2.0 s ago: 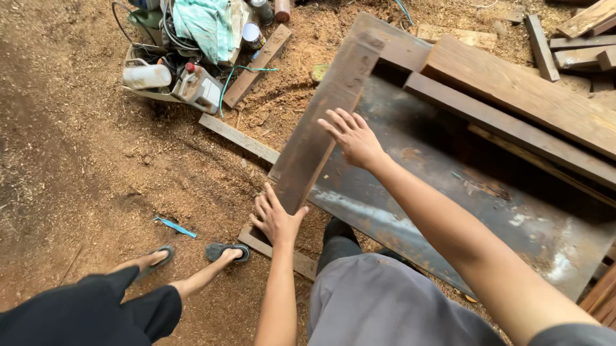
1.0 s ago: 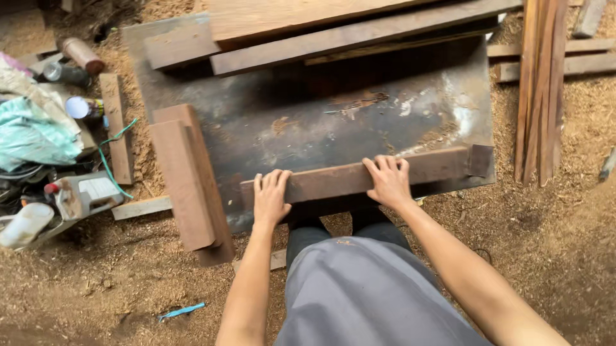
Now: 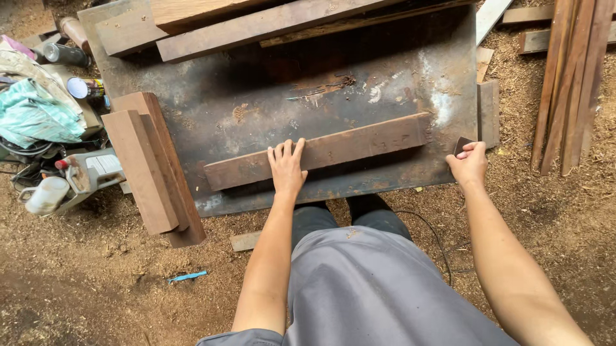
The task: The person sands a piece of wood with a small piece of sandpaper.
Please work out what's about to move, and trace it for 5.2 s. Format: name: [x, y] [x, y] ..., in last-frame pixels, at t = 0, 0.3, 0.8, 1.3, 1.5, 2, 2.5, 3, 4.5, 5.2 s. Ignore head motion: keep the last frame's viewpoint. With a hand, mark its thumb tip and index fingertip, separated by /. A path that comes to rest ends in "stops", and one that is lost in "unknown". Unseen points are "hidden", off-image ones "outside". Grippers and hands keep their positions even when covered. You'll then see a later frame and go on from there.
long dark brown wooden plank: [319, 152] [321, 164] [324, 162] [317, 169] [317, 167] [313, 168] [318, 171] [338, 173] [337, 168] [338, 161]
small dark piece of sandpaper: [464, 146] [422, 140] [346, 155] [282, 178] [340, 161] [391, 155] [412, 151] [391, 158] [344, 158] [324, 161]
left hand: [304, 174]/[301, 140] [309, 183]/[305, 150] [275, 189]/[265, 167] [274, 198]/[267, 173] [274, 198]/[268, 173] [296, 191]/[281, 164] [307, 188]/[305, 157] [328, 190]/[324, 160] [298, 186]/[290, 167] [269, 193]/[252, 172]
right hand: [445, 157]/[463, 149] [413, 155]/[417, 142] [346, 157]/[348, 150] [298, 181]/[298, 174] [343, 162]/[346, 154] [381, 157]/[386, 149] [395, 158]/[401, 150] [381, 167]/[385, 161] [349, 165]/[349, 160] [328, 167]/[331, 160]

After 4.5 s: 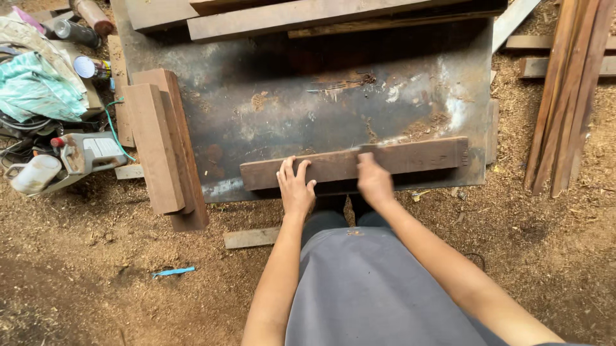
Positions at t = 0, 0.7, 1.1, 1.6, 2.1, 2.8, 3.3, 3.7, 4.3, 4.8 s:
long dark brown wooden plank: [355, 163] [358, 155] [350, 162] [350, 164] [347, 164] [358, 158] [350, 163] [359, 163] [357, 155] [352, 148]
small dark piece of sandpaper: [368, 151] [356, 149] [273, 168] [245, 177] [295, 165] [429, 138] [444, 136] [402, 154] [450, 134] [443, 125]
left hand: [314, 180]/[308, 161] [284, 186]/[269, 165] [263, 189]/[253, 172] [242, 190]/[239, 178] [260, 193]/[247, 176] [318, 188]/[312, 150] [332, 182]/[337, 147] [334, 183]/[342, 149] [339, 172]/[338, 144] [331, 160]/[343, 140]
right hand: [367, 161]/[367, 156] [346, 161]/[348, 156] [273, 182]/[273, 175] [253, 188]/[252, 183] [294, 176]/[293, 168] [410, 145]/[411, 141] [428, 146]/[428, 141] [401, 162]/[400, 158] [436, 144]/[438, 137] [426, 138]/[433, 119]

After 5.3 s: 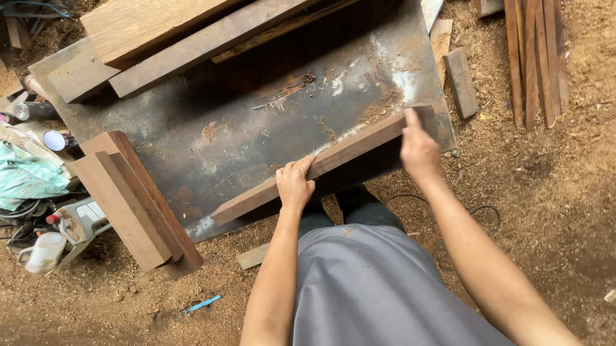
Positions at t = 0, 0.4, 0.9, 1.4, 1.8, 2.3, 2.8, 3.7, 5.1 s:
long dark brown wooden plank: [323, 163] [327, 169] [325, 170] [320, 174] [320, 173] [320, 169] [319, 169] [323, 169] [344, 163]
small dark piece of sandpaper: [420, 114] [388, 138] [398, 132] [383, 143] [395, 141] [417, 115] hidden hidden hidden
left hand: [307, 179]/[312, 155] [311, 184]/[318, 161] [308, 185]/[315, 163] [344, 175]/[345, 153] [349, 175]/[346, 150] [355, 167]/[350, 144] [361, 161]/[350, 144] [355, 165]/[345, 149] [316, 191]/[302, 164]
right hand: [409, 129]/[407, 109] [378, 153]/[379, 131] [385, 147]/[388, 126] [370, 160]/[369, 138] [380, 156]/[382, 133] [407, 132]/[406, 111] [405, 134]/[401, 122] [388, 144]/[383, 134] [385, 140]/[384, 139]

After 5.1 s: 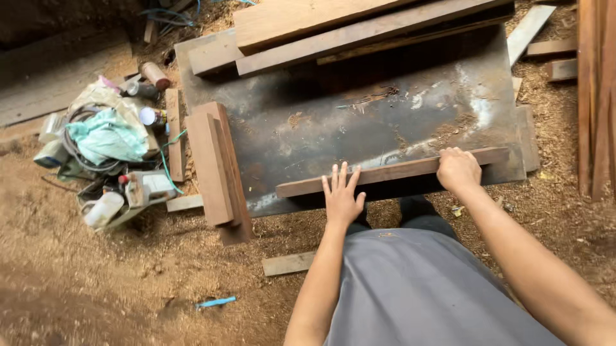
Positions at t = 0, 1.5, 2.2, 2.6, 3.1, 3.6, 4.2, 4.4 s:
long dark brown wooden plank: [393, 172] [370, 175] [366, 175] [362, 178] [367, 176] [379, 175] [384, 176] [384, 179]
left hand: [361, 194]/[353, 165] [303, 198]/[271, 177] [292, 199]/[258, 185] [297, 200]/[265, 184] [319, 204]/[301, 175] [346, 197]/[339, 174] [345, 195]/[344, 173] [355, 197]/[352, 174]
right hand: [435, 159]/[433, 159] [301, 193]/[295, 182] [289, 197]/[283, 183] [319, 188]/[311, 175] [336, 183]/[332, 168] [355, 183]/[354, 167] [371, 179]/[367, 164] [401, 172]/[403, 156]

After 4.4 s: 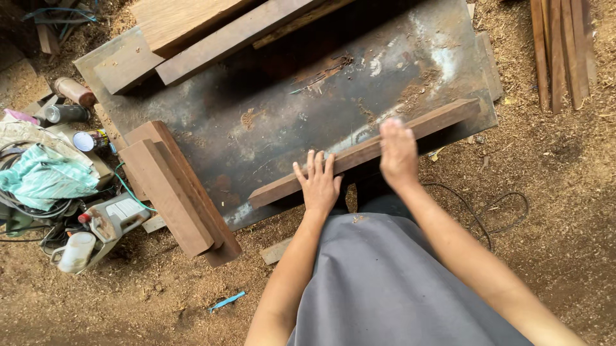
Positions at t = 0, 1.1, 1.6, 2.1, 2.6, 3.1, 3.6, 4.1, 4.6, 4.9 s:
long dark brown wooden plank: [365, 152] [358, 156] [356, 161] [345, 160] [351, 154] [355, 153] stops
left hand: [340, 178]/[332, 155] [373, 163]/[371, 137] [371, 167]/[370, 140] [374, 158]/[365, 142] [374, 156]/[364, 135] [375, 158]/[369, 138] [388, 148]/[381, 126] stops
right hand: [382, 142]/[379, 124] [422, 127]/[414, 113] [425, 124]/[417, 106] [427, 116]/[423, 98] [422, 117]/[417, 101] [412, 130]/[409, 111] [407, 135]/[406, 128] [401, 137]/[398, 129] [407, 122]/[405, 117] [406, 121]/[406, 119]

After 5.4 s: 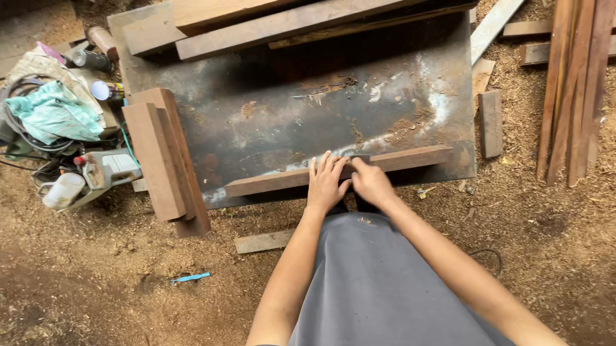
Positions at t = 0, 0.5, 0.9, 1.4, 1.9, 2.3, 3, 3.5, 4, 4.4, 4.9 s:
long dark brown wooden plank: [339, 170] [340, 166] [342, 169] [337, 163] [332, 170] [334, 170] [335, 166] [333, 163] [327, 158] [329, 157] [332, 162]
small dark piece of sandpaper: [359, 162] [362, 153] [337, 161] [347, 152] [324, 164] [316, 164] [246, 174] [241, 174] [260, 161] [253, 164] [303, 160]
left hand: [348, 181]/[344, 158] [333, 180]/[328, 157] [313, 194]/[300, 157] [308, 195]/[301, 157] [294, 193]/[276, 163] [274, 197]/[260, 171] [248, 191]/[234, 171] [242, 188]/[236, 173] [243, 183]/[234, 168] stops
right hand: [360, 169]/[361, 162] [353, 163]/[357, 157] [334, 167]/[337, 161] [338, 166]/[343, 162] [317, 172]/[320, 167] [304, 173]/[307, 167] [248, 185]/[249, 177] [239, 184]/[240, 176] [253, 175]/[252, 163] [248, 176]/[247, 165] [292, 168]/[294, 157]

